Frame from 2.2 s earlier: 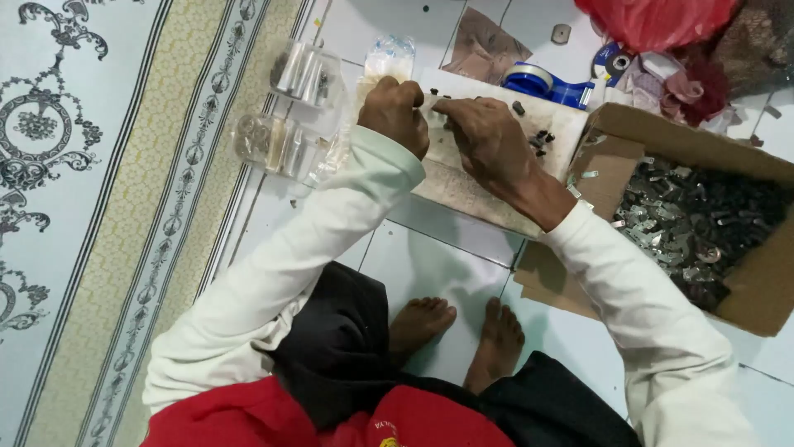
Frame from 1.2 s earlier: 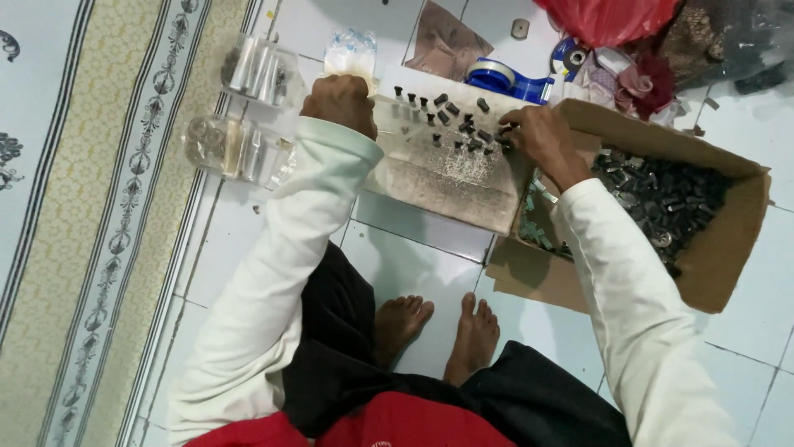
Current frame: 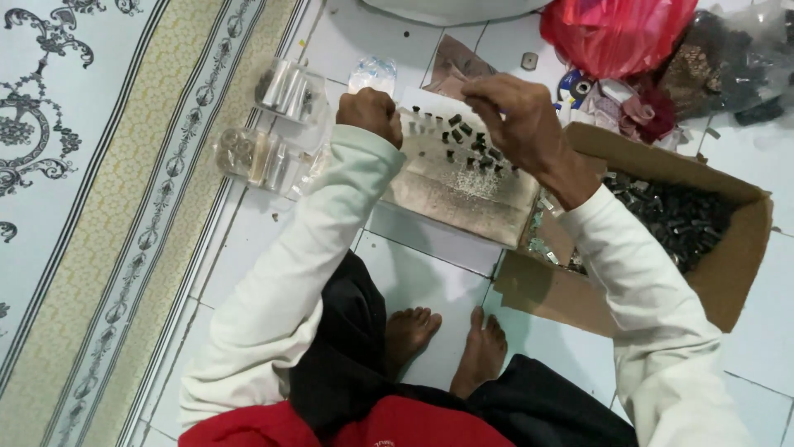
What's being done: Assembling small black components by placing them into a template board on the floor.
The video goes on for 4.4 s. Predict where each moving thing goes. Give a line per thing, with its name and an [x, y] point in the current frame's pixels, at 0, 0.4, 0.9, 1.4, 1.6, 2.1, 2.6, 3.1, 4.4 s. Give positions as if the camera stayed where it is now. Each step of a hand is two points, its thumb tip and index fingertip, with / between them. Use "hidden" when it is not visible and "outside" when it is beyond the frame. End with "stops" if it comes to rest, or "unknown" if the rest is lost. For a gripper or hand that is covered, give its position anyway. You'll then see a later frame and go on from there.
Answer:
clear plastic bag: [418, 137] [419, 144] [416, 144] [417, 142] [417, 141] [420, 141] [413, 131] [409, 138] [405, 146]
pinch of small black clips: hidden hidden hidden [481, 137] [482, 137] [453, 107] hidden hidden hidden
pinch of small black clips: hidden hidden hidden hidden hidden hidden hidden [463, 130] [408, 119]
left hand: [387, 117]/[390, 115] [392, 120]/[391, 116] [389, 122]/[389, 118] [391, 121]/[390, 116] [392, 121]/[391, 116] [405, 116]/[399, 112] [391, 108]/[391, 104] [388, 118]/[387, 114] [387, 110]/[385, 115]
right hand: [469, 99]/[463, 93] [506, 137]/[493, 124] [506, 135]/[500, 122] [484, 142]/[479, 139] [487, 140]/[483, 137] [458, 103]/[453, 90] [449, 96]/[439, 96] [477, 132]/[457, 115] [410, 124]/[405, 109]

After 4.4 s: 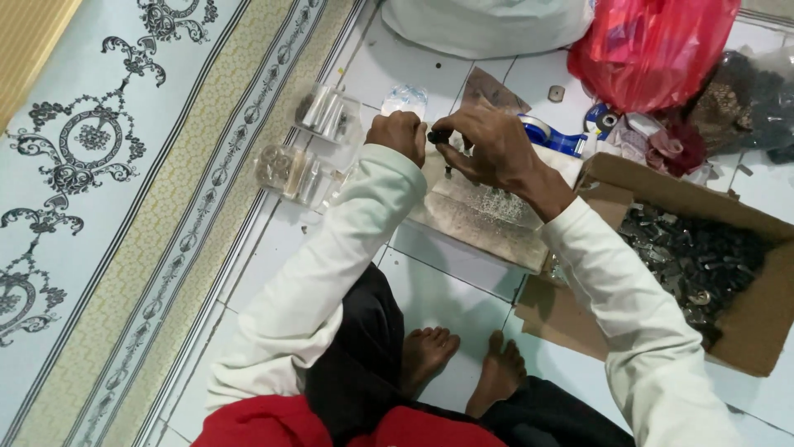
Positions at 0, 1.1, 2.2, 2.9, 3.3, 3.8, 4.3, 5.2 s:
clear plastic bag: [433, 161] [433, 143] [428, 153] [424, 141] stops
pinch of small black clips: hidden hidden hidden [452, 135] [449, 130] [449, 148] [468, 86] hidden
left hand: [419, 128]/[416, 132] [414, 127]/[410, 126] [412, 120]/[408, 125] [404, 125]/[400, 132] [403, 124]/[399, 130] stops
right hand: [441, 139]/[437, 125] [467, 143]/[467, 138] [440, 128]/[434, 127] [451, 130]/[442, 126] [447, 129]/[442, 123] [453, 150]/[452, 150] [480, 88]/[474, 74] [468, 145]/[457, 129]

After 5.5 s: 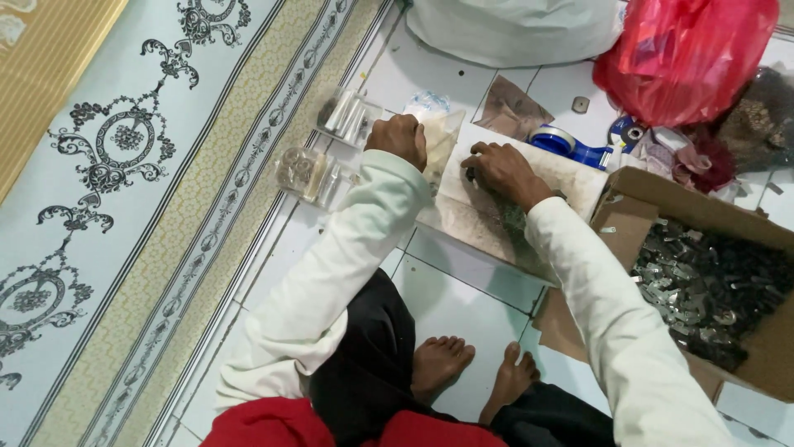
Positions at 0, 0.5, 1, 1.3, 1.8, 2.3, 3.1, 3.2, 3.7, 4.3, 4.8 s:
clear plastic bag: [440, 148] [437, 148] [436, 159] [439, 144] [440, 145] [443, 147] [445, 145] [444, 145] [443, 150] [446, 153] [451, 165]
pinch of small black clips: [470, 173] [486, 113] [430, 132] hidden hidden hidden hidden hidden hidden hidden hidden
pinch of small black clips: hidden hidden hidden hidden [489, 173] [514, 101] hidden hidden hidden hidden hidden
pinch of small black clips: hidden hidden hidden hidden hidden [466, 179] [466, 179] [466, 179] [466, 179] [502, 95] hidden
left hand: [418, 129]/[412, 137] [417, 132]/[413, 137] [419, 130]/[414, 138] [414, 125]/[409, 136] [418, 129]/[414, 137] [423, 130]/[419, 134] [424, 129]/[422, 135] [423, 130]/[419, 134] [422, 133]/[419, 137] [424, 131]/[425, 136] [437, 125]/[435, 127]
right hand: [476, 166]/[467, 165] [482, 119]/[479, 110] [433, 134]/[429, 127] [454, 113]/[447, 105] [494, 173]/[485, 166] [508, 111]/[507, 93] [486, 107]/[481, 97] [481, 148]/[475, 131] [483, 184]/[472, 162] [500, 108]/[506, 83] [459, 137]/[453, 125]

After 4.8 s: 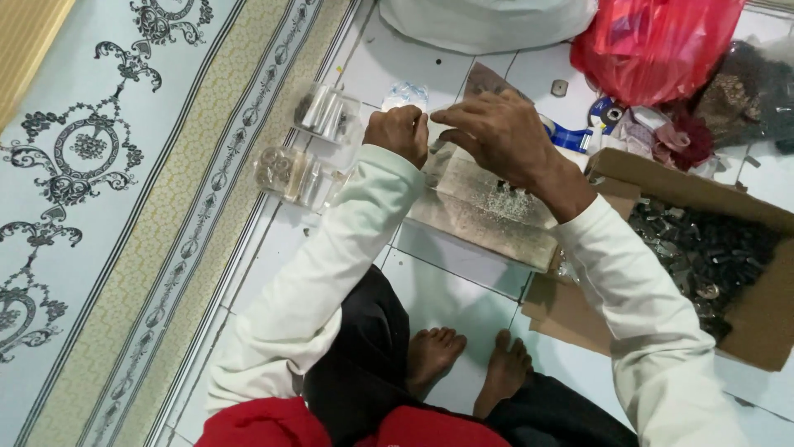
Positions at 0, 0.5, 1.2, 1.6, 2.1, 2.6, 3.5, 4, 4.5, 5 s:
pinch of small black clips: hidden [502, 186] [508, 105] [454, 147] hidden hidden hidden hidden hidden hidden
pinch of small black clips: hidden hidden [513, 174] [513, 174] [513, 174] [509, 171] [500, 171] [470, 126] hidden hidden
left hand: [422, 119]/[420, 121] [421, 123]/[419, 125] [428, 125]/[430, 127] [439, 130]/[435, 133] [430, 128]/[426, 130] [427, 126]/[426, 128] [426, 128]/[424, 130] [436, 131]/[432, 132] stops
right hand: [445, 130]/[439, 118] [510, 192]/[497, 181] [509, 119]/[518, 102] [464, 139]/[454, 138] [527, 176]/[520, 167] [512, 173]/[508, 169] [503, 172]/[492, 167] [457, 124]/[462, 110] [480, 127]/[472, 123] [527, 186]/[513, 176]

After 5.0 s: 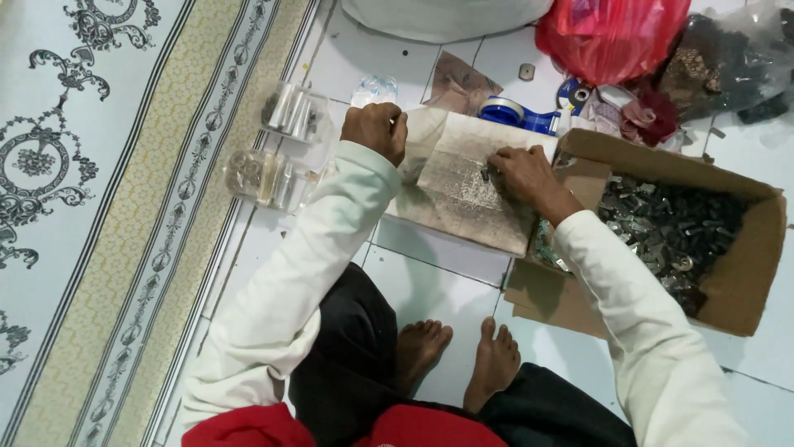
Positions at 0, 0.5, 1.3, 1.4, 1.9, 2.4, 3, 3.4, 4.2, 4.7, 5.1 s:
clear plastic bag: [421, 144] [417, 144] [423, 157] [422, 158] [420, 148] [417, 144] [418, 145] [419, 147] [437, 166] [437, 160] [429, 153]
pinch of small black clips: hidden [488, 171] [443, 124] [435, 126] hidden hidden hidden hidden hidden hidden hidden
pinch of small black clips: hidden hidden [478, 175] [478, 175] [478, 175] [478, 175] [474, 171] [479, 176] [423, 144] hidden hidden
left hand: [400, 118]/[399, 121] [397, 120]/[397, 120] [403, 124]/[406, 128] [405, 124]/[405, 129] [402, 117]/[401, 123] [396, 118]/[395, 122] [396, 120]/[395, 123] [399, 120]/[397, 123] [423, 131]/[421, 129] [417, 126]/[412, 130] [391, 114]/[396, 110]
right hand: [503, 170]/[489, 162] [495, 177]/[490, 171] [441, 129]/[443, 109] [433, 129]/[437, 115] [487, 100]/[482, 95] [515, 188]/[511, 180] [483, 184]/[468, 165] [485, 186]/[476, 170] [432, 135]/[438, 126] [448, 136]/[436, 124] [451, 135]/[450, 130]

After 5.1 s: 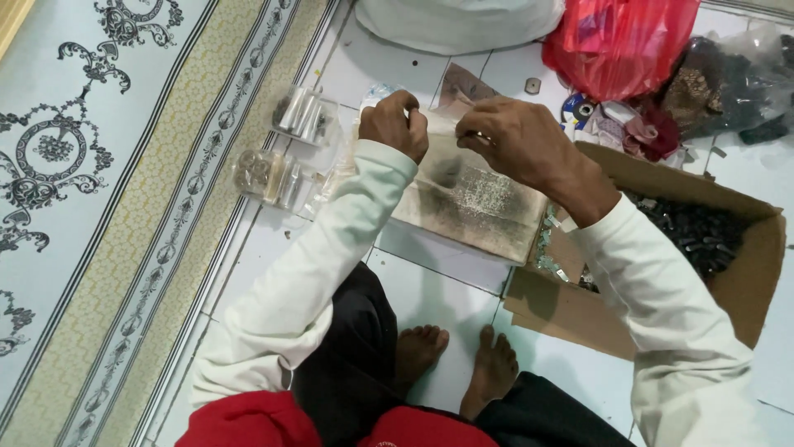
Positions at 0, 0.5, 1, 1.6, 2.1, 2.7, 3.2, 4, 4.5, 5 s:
clear plastic bag: [444, 155] [460, 164] [475, 165] [503, 153] [492, 206] [485, 211] [486, 214] [491, 205] [493, 197] [492, 195]
left hand: [410, 116]/[414, 113] [431, 134]/[432, 132] [442, 134]/[450, 133] [487, 157]/[490, 154] [455, 259]/[462, 255] [460, 246]/[449, 232] [456, 258]/[453, 236] [465, 253]/[474, 223] [469, 231]/[474, 212] [474, 224]/[469, 221]
right hand: [467, 139]/[466, 134] [486, 152]/[482, 155] [504, 145]/[503, 141] [528, 166]/[527, 168] [516, 206]/[514, 180] [486, 197]/[490, 164] [508, 244]/[498, 222] [509, 244]/[503, 236] [501, 242]/[508, 241] [503, 232]/[517, 239]

